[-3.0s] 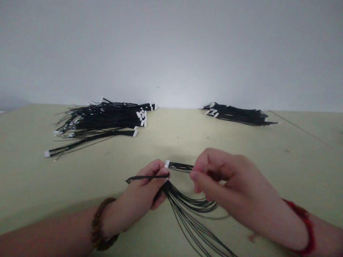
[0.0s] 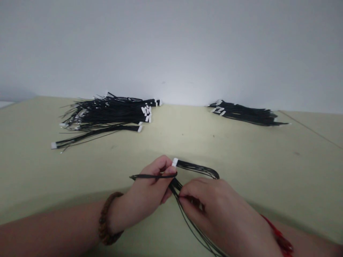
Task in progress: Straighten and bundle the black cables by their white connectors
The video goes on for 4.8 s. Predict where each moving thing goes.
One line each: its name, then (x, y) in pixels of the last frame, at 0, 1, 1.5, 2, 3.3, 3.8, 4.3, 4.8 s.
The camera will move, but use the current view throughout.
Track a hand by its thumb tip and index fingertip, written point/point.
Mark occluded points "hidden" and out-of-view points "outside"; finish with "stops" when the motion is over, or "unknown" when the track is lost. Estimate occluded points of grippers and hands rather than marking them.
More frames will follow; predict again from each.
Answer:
black wire harness with white connectors: (181, 187) (185, 193) (184, 191) (185, 191) (188, 202) (183, 190) (183, 188) (184, 191)
left hand: (179, 167)/(173, 179) (179, 167)/(172, 178) (178, 166)/(173, 177) (177, 166)/(171, 176) (185, 176)/(177, 189) (176, 165)/(170, 176) stops
right hand: (186, 197)/(186, 210) (276, 114)/(271, 128) (193, 202)/(198, 208) (231, 140)/(227, 141) (192, 190)/(195, 201) unknown

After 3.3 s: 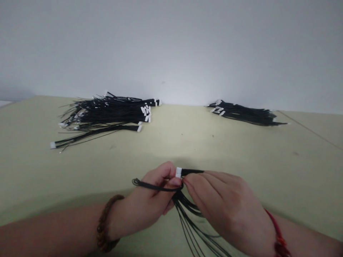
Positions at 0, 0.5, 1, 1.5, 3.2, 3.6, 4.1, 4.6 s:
black wire harness with white connectors: (187, 202) (182, 190) (182, 188) (183, 191) (180, 186) (181, 188) (182, 187) (184, 194)
left hand: (184, 176)/(175, 189) (175, 166)/(169, 176) (175, 165)/(169, 176) (175, 166)/(169, 177) (173, 162)/(167, 174) (177, 167)/(168, 179) (174, 164)/(169, 174) (176, 167)/(172, 177)

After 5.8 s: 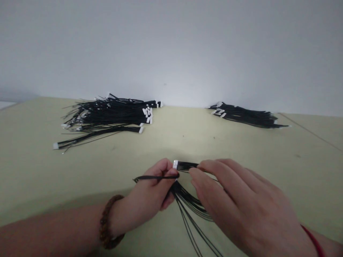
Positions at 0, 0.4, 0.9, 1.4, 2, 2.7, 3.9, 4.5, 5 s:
black wire harness with white connectors: (187, 196) (183, 191) (188, 193) (191, 199) (186, 197) (185, 198) (178, 181) (180, 186) (181, 190)
left hand: (181, 170)/(175, 181) (178, 167)/(173, 178) (177, 169)/(173, 179) (180, 168)/(174, 181) (178, 171)/(172, 183) (176, 172)/(173, 184) (170, 161)/(167, 169) (174, 163)/(170, 177) (176, 167)/(170, 179)
right hand: (205, 189)/(197, 187) (194, 222)/(207, 229) (210, 196)/(203, 197) (275, 107)/(261, 115) (202, 181)/(208, 194) (199, 185)/(206, 199) (219, 194)/(214, 188) (188, 196)/(189, 206) (189, 199)/(194, 219)

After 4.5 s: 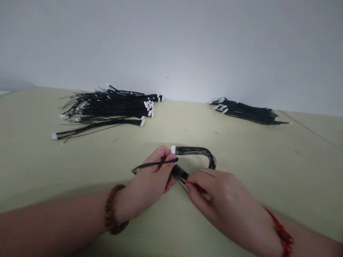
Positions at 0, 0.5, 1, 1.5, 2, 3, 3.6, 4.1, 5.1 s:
black wire harness with white connectors: (183, 176) (185, 179) (187, 180) (188, 182) (186, 180) (192, 194) (195, 198) (197, 204) (200, 212)
left hand: (178, 154)/(173, 167) (181, 157)/(174, 169) (181, 156)/(176, 167) (180, 157)/(176, 168) (180, 155)/(176, 167) (183, 165)/(179, 176) (186, 168)/(181, 182) (196, 174)/(188, 183) (195, 178)/(191, 193)
right hand: (192, 186)/(193, 195) (193, 188)/(198, 206) (208, 190)/(200, 199) (265, 130)/(258, 153) (214, 204)/(199, 201) (218, 191)/(227, 207) (234, 204)/(214, 203) (211, 199)/(201, 202) (215, 204)/(211, 211)

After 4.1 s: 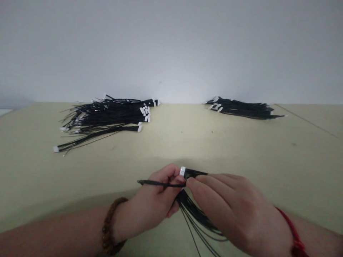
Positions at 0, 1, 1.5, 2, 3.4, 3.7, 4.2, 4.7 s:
black wire harness with white connectors: (191, 205) (192, 212) (193, 210) (183, 181) (187, 193) (190, 200) stops
left hand: (189, 175)/(183, 185) (186, 180)/(185, 194) (187, 179)/(182, 193) (172, 159)/(169, 169) (178, 166)/(174, 179) (183, 170)/(178, 184) (182, 172)/(178, 184) (180, 172)/(175, 187)
right hand: (202, 199)/(195, 202) (204, 203)/(203, 211) (206, 202)/(199, 210) (220, 195)/(223, 198) (235, 139)/(231, 146) (206, 187)/(213, 199) (208, 185)/(217, 199) (207, 188)/(217, 203)

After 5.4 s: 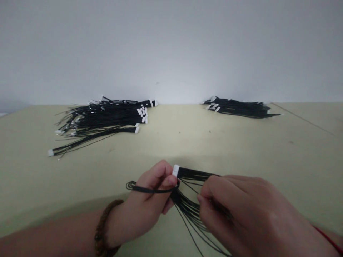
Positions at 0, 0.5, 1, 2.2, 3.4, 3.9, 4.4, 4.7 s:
black wire harness with white connectors: (187, 203) (187, 203) (188, 207) (180, 182) (183, 186) (190, 203) (189, 208) (189, 212)
left hand: (175, 177)/(171, 190) (177, 179)/(171, 192) (183, 176)/(175, 190) (171, 160)/(167, 167) (171, 161)/(167, 170) (179, 173)/(175, 185) (176, 176)/(174, 192) (179, 180)/(178, 195)
right hand: (207, 195)/(214, 212) (204, 197)/(212, 214) (192, 184)/(194, 193) (209, 221)/(180, 224) unknown

